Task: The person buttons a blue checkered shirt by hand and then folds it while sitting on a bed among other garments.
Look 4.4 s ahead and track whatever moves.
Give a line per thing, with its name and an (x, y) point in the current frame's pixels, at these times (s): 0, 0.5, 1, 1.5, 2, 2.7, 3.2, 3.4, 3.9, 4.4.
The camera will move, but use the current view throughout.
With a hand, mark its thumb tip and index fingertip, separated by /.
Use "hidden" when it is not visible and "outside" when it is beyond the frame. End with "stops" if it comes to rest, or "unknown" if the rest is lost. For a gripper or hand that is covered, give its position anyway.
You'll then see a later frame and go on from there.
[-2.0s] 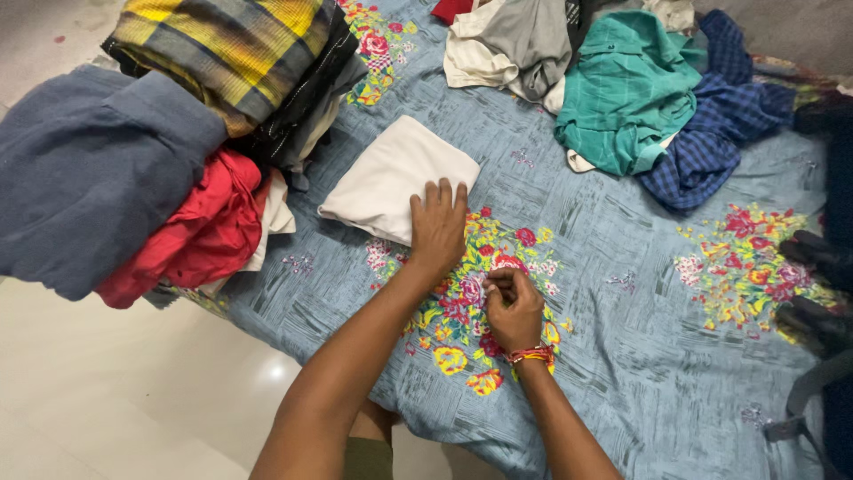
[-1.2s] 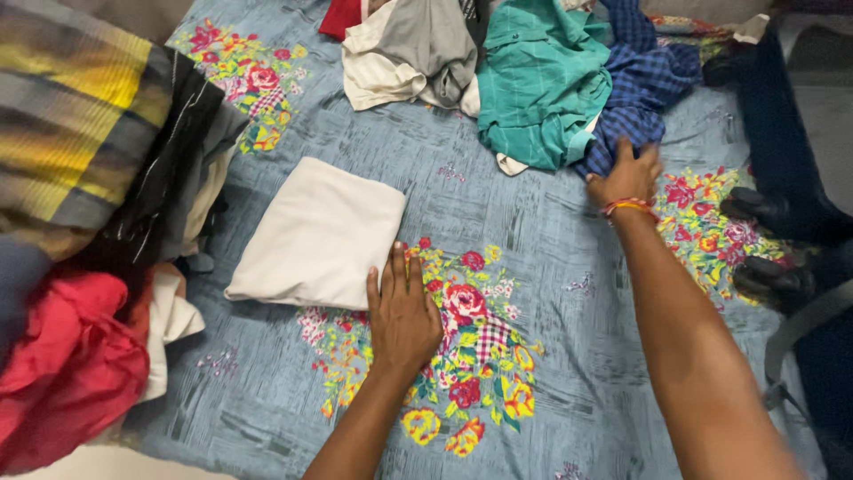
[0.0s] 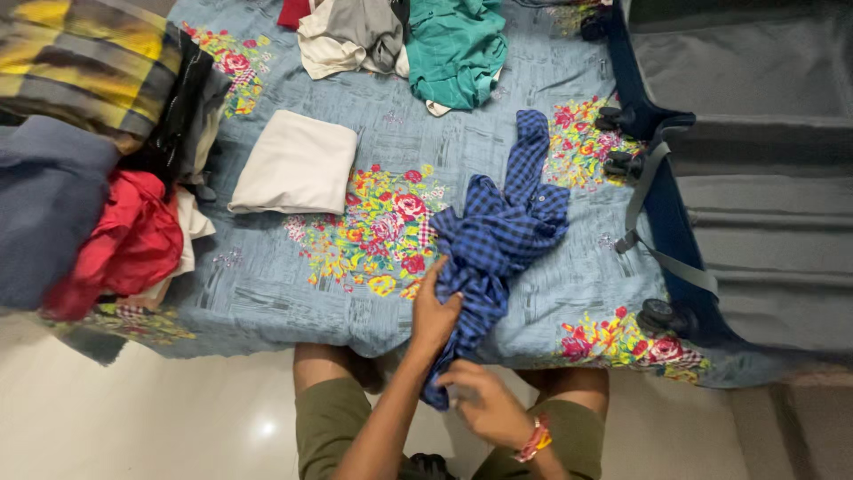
blue checkered shirt: (490, 247) (522, 300) (516, 322) (512, 289) (528, 299) (547, 353) (649, 346) (653, 256) (644, 134) (642, 250)
left hand: (466, 297)/(452, 261) (545, 399)/(583, 371) (477, 275)/(463, 255) (444, 271)/(441, 259) (483, 303)/(489, 280) (484, 332)/(473, 252) (389, 115)/(381, 111) outside unknown
right hand: (452, 408)/(441, 390) (538, 308)/(530, 285) (522, 346)/(511, 299) (542, 335)/(547, 324) (514, 288)/(491, 267) (623, 252)/(595, 216) (830, 151)/(838, 106) outside unknown

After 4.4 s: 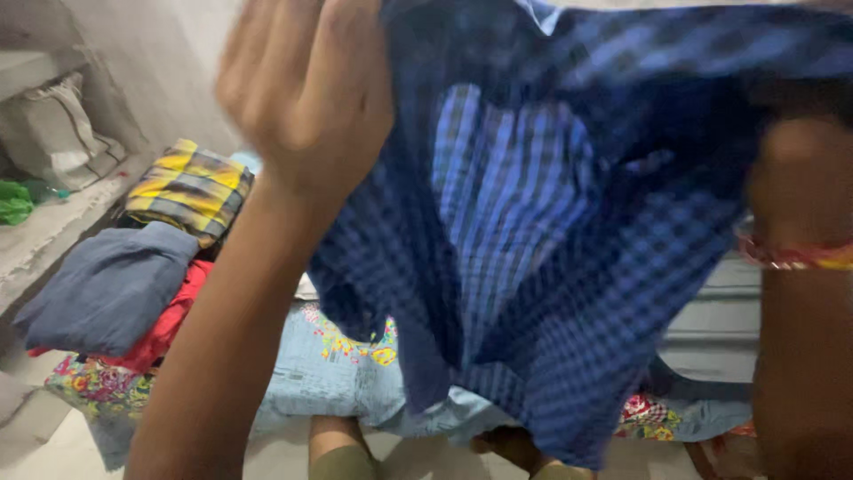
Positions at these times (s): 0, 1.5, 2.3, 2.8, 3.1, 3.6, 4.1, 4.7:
blue checkered shirt: (533, 227) (474, 255) (477, 239) (471, 242) (471, 246) (471, 232) (485, 258) (493, 286)
left hand: (353, 15)/outside (443, 211)/(415, 182) (432, 189)/(417, 170) (445, 195)/(435, 195) (431, 191)/(427, 186) (449, 192)/(440, 160) (424, 250)/(417, 240) (432, 330)/(427, 320)
right hand: (765, 81)/(766, 63) (501, 199)/(511, 202) (519, 189)/(523, 194) (488, 200)/(499, 182) (495, 199)/(503, 191) (495, 194)/(494, 180) (545, 288)/(551, 276) (556, 352)/(559, 341)

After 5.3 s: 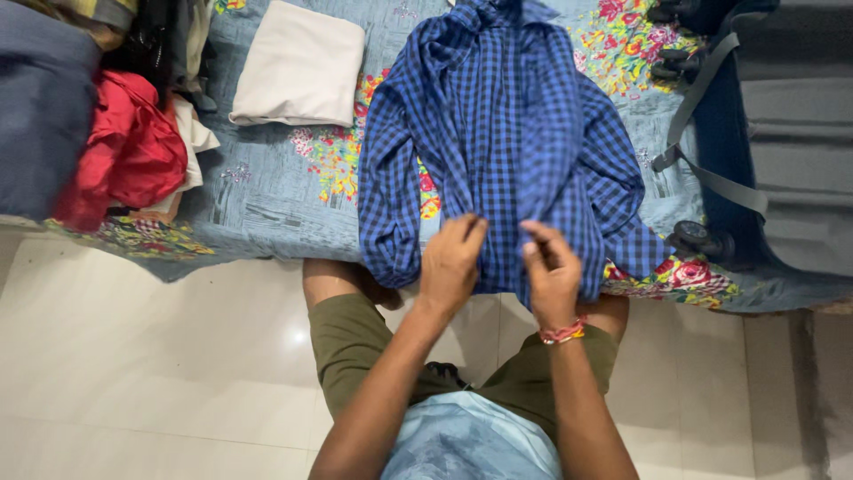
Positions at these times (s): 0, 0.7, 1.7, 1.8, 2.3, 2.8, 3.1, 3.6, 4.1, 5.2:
blue checkered shirt: (490, 153) (497, 148) (509, 150) (505, 151) (493, 127) (479, 117) (482, 116) (486, 110) (487, 101) (478, 92)
left hand: (461, 240)/(472, 218) (468, 233)/(448, 214) (488, 288)/(497, 257) (485, 284)/(491, 263) (463, 130)/(465, 119) (465, 36)/(451, 22) (460, 21)/(445, 16) (468, 16)/(460, 8) (472, 8)/(469, 5) outside/(477, 2)
right hand: (538, 243)/(540, 226) (553, 250)/(562, 233) (566, 263)/(588, 232) (544, 279)/(551, 248) (527, 151)/(523, 141) (487, 42)/(503, 23) (503, 39)/(514, 30) (513, 29)/(533, 13) (505, 33)/(529, 24) (489, 12)/outside

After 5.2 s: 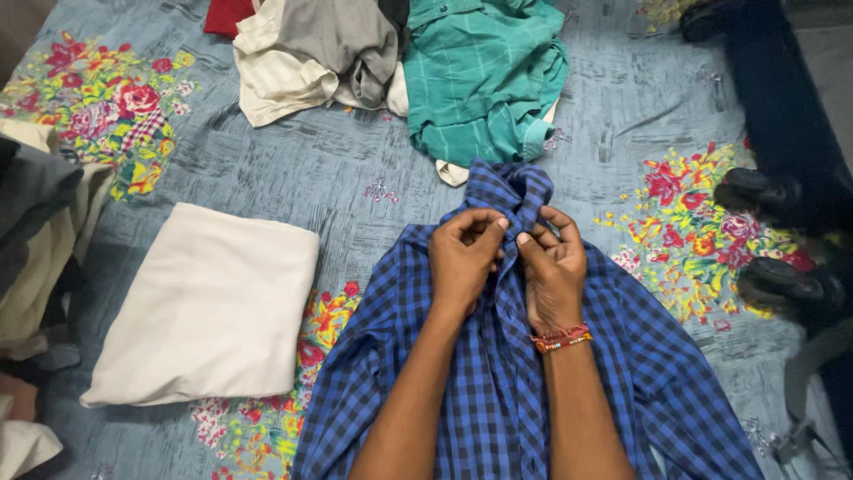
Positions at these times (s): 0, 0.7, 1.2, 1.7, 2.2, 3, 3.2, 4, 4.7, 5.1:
blue checkered shirt: (507, 357) (508, 365) (507, 359) (507, 358) (509, 357) (510, 356) (510, 356) (509, 357) (516, 367) (515, 376)
left hand: (503, 221)/(502, 221) (518, 231)/(517, 232) (510, 234)/(508, 237) (511, 235)/(500, 253) (507, 234)/(506, 240) (510, 237)/(515, 239) (512, 236)/(517, 238) (511, 238)/(516, 239) (524, 280)/(499, 281) (513, 323)/(506, 286)
right hand: (521, 238)/(541, 210) (550, 235)/(572, 220) (531, 240)/(557, 214) (527, 241)/(551, 214) (526, 239)/(558, 213) (526, 248)/(519, 231) (528, 247)/(520, 228) (524, 246)/(527, 248) (545, 256)/(550, 264) (530, 324)/(547, 315)

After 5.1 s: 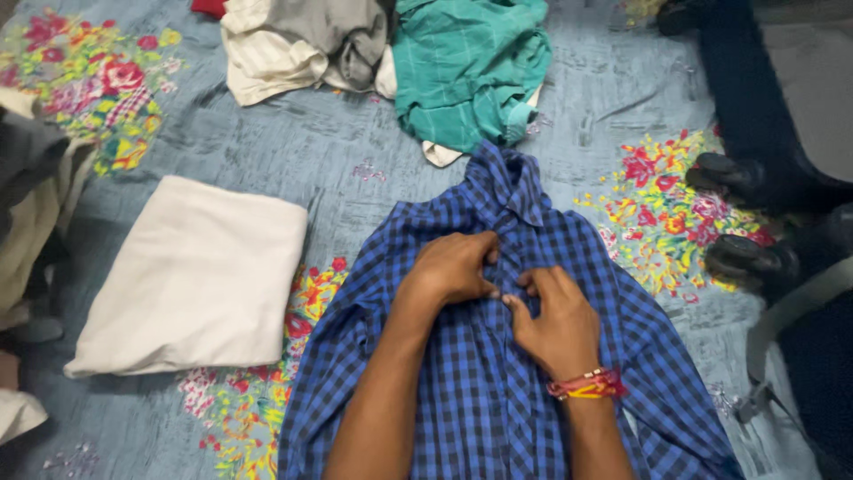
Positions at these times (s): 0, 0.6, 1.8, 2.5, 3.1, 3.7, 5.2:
blue checkered shirt: (496, 344) (499, 367) (503, 373) (502, 368) (501, 368) (503, 365) (497, 354)
left hand: (495, 295)/(489, 261) (473, 312)/(477, 305) (488, 299)/(473, 305) (498, 302)/(501, 282) (506, 296)/(502, 286) (505, 293)/(497, 286) (497, 296)/(498, 286)
right hand: (510, 294)/(527, 284) (522, 299)/(524, 289) (529, 289)/(531, 293) (516, 297)/(518, 282) (516, 296)/(524, 275) (524, 285)/(528, 263) (513, 291)/(520, 271)

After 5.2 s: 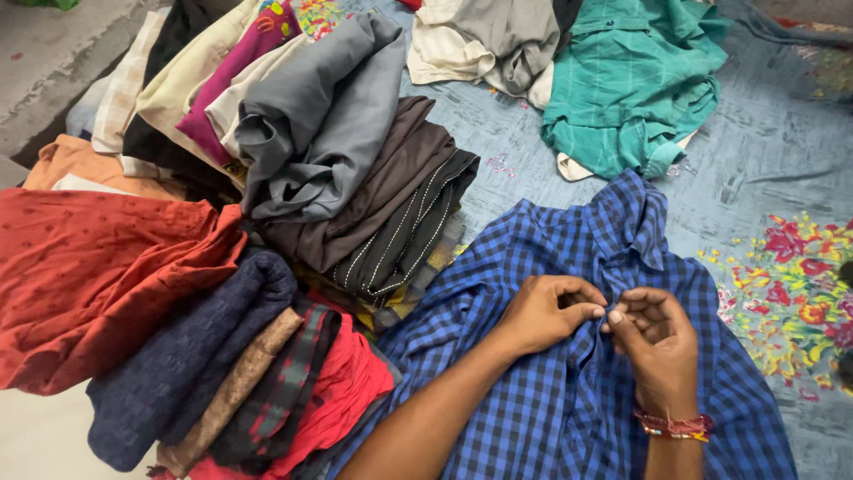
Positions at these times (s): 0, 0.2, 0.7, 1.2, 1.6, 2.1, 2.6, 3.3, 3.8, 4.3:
right hand: (614, 313)/(627, 297) (612, 312)/(622, 294) (615, 310)/(633, 292) (612, 307)/(626, 294) (602, 314)/(622, 290) (625, 308)/(643, 288) (622, 306)/(640, 289) (626, 306)/(640, 292) (616, 307)/(631, 293) (615, 299)/(631, 291)

